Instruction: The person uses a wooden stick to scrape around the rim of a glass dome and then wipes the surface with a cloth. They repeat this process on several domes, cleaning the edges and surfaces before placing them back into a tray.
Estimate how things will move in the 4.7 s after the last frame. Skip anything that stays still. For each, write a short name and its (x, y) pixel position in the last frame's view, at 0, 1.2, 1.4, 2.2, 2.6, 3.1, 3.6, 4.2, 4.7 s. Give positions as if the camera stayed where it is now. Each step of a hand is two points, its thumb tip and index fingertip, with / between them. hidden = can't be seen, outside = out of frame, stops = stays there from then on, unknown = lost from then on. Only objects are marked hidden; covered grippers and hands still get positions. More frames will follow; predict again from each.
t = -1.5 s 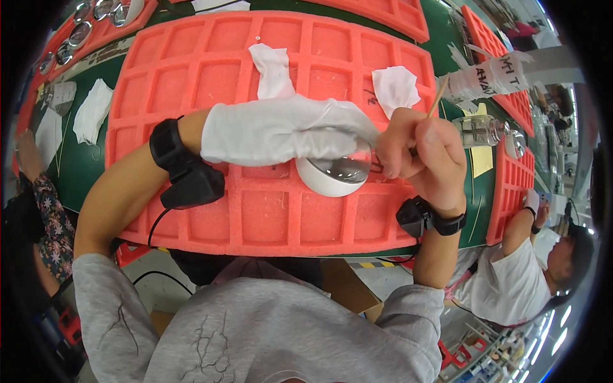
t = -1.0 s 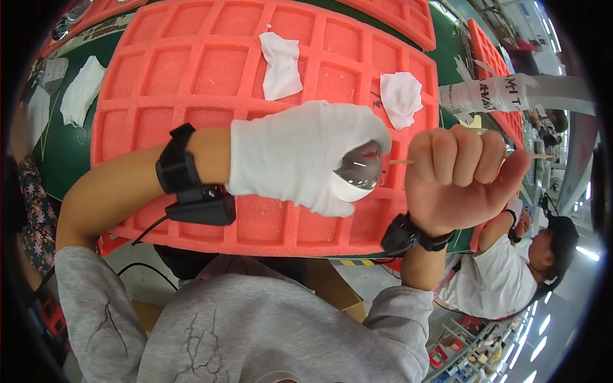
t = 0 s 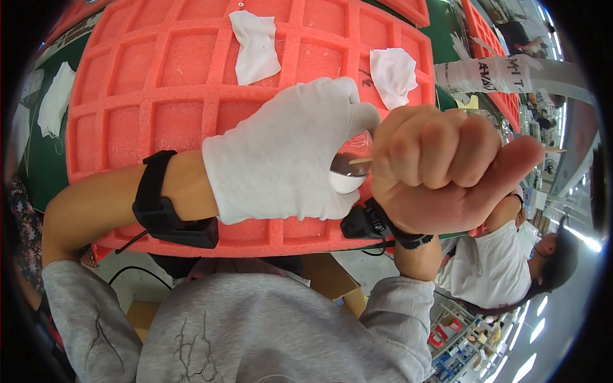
thin wooden stick: (450, 156) (448, 159) (457, 153) (454, 155) (451, 160) (447, 165) (446, 161) (451, 147) (445, 141)
left hand: (356, 171)/(345, 139) (353, 172)/(346, 138) (354, 174)/(348, 142) (359, 170)/(345, 142) (355, 169)/(347, 140) (356, 176)/(353, 133) (354, 175)/(351, 135) (355, 178)/(354, 138) (353, 175)/(361, 130)
right hand: (533, 151)/(451, 183) (538, 155)/(454, 184) (540, 147)/(461, 176) (538, 153)/(459, 178) unknown

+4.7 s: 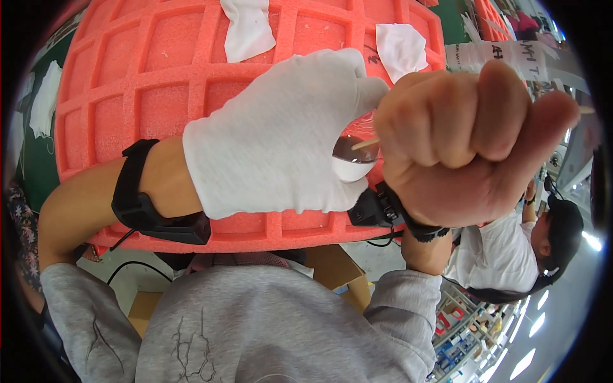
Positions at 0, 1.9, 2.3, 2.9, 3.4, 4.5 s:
glass dome with white shell: (354, 149) (353, 149) (354, 149) (353, 149) (353, 139) (333, 131)
thin wooden stick: (466, 128) hidden (466, 130) (463, 131) (464, 117) (519, 92)
left hand: (359, 162)/(368, 113) (355, 164)/(363, 118) (353, 160)/(366, 116) (356, 164)/(368, 115) (355, 162)/(375, 116) (318, 165)/(370, 115)

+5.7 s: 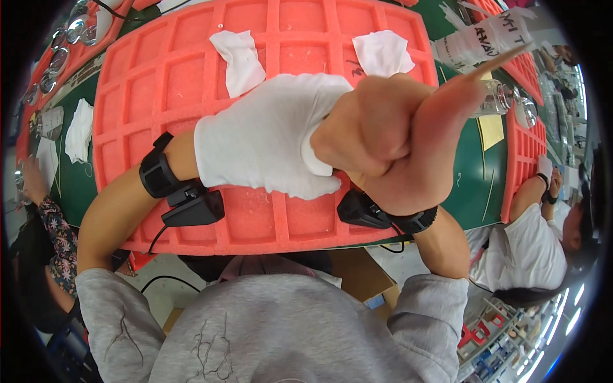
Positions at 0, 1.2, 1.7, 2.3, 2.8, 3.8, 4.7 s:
glass dome with white shell: (310, 153) (318, 160) (298, 165) (324, 148) (331, 145) (342, 145) (343, 144)
thin wooden stick: (445, 91) (440, 80) (453, 138) (437, 119) (410, 131) (424, 153) (425, 155)
left hand: (328, 180)/(331, 143) (318, 184)/(349, 128) (329, 190)/(354, 134) (332, 170)/(346, 124) (334, 170)/(347, 127) (339, 177)/(365, 121) (338, 175)/(365, 122)
right hand: (474, 59)/(406, 122) (475, 55)/(445, 111) (495, 70)/(441, 134) (510, 101)/(423, 148) (512, 145)/(409, 174) (528, 159)/(429, 175) (521, 163)/(426, 177)

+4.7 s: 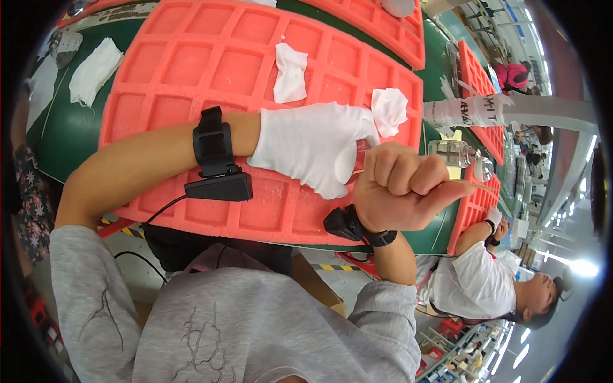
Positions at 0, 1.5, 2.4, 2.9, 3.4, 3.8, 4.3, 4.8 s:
glass dome with white shell: (351, 163) (346, 164) (344, 124) (337, 135) (340, 148) (343, 146) (343, 148) (332, 137)
thin wooden stick: (417, 179) (438, 132) (387, 127) (388, 137) (377, 154) (384, 153) (371, 154) (366, 152)
left hand: (343, 185)/(369, 151) (336, 180)/(356, 154) (336, 145)/(364, 94) (333, 164)/(359, 115) (335, 158)/(361, 131) (335, 157)/(359, 130) (340, 160)/(360, 131) (325, 163)/(359, 124)
right hand: (474, 191)/(414, 193) (444, 131)/(417, 161) (347, 145)/(356, 122) (353, 149)/(358, 126) (356, 164)/(362, 160) (357, 164)/(365, 167) (355, 158)/(364, 165) (354, 159)/(362, 169)

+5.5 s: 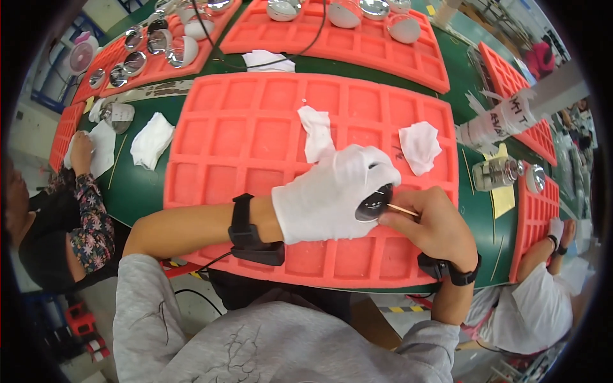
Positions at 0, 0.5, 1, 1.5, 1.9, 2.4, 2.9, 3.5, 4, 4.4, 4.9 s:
glass dome with white shell: (374, 203) (373, 197) (362, 187) (363, 205) (347, 225) (317, 196) (318, 205) (305, 198) (308, 206) (311, 210) (310, 212)
thin wooden stick: (408, 212) (411, 195) (414, 186) (432, 156) (441, 214) (382, 221) (377, 195) (345, 224) (337, 218) stops
left hand: (369, 209)/(389, 182) (373, 209)/(387, 180) (359, 210)/(380, 171) (366, 234)/(383, 190) (335, 250)/(370, 218) (321, 222)/(329, 189) (319, 239)/(342, 198) (312, 230)/(333, 196) (314, 234)/(339, 195) stops
right hand: (384, 221)/(391, 216) (387, 214)/(392, 218) (387, 207)/(391, 214) (419, 165)/(399, 197) (437, 218)/(410, 224) (381, 235)/(388, 208) (374, 198)/(357, 194) (359, 236)/(350, 232) (345, 228)/(342, 227) (343, 227)/(341, 228) (341, 226)/(340, 226)

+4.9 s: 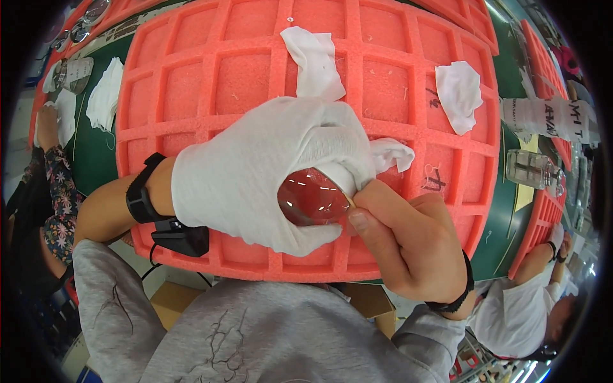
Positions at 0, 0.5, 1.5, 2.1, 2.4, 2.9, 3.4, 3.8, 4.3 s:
glass dome with white shell: (315, 194) (318, 196) (323, 195) (327, 199) (326, 202) (327, 200) (330, 199) (325, 196) (329, 201)
thin wooden stick: (351, 203) (348, 196) (352, 198) (363, 211) (359, 211) (360, 207) (359, 206) (356, 206) (355, 203)
left hand: (316, 224)/(360, 182) (317, 224)/(361, 186) (320, 229)/(357, 185) (321, 232)/(358, 194) (321, 230)/(360, 196) (325, 235)/(362, 193) (326, 226)/(357, 189) (325, 229)/(356, 184) (325, 224)/(358, 187)
right hand: (358, 218)/(356, 216) (355, 213)/(358, 216) (362, 214)/(359, 222) (375, 223)/(364, 236) (369, 224)/(361, 237) (372, 219)/(364, 233) (367, 221)/(358, 240) stops

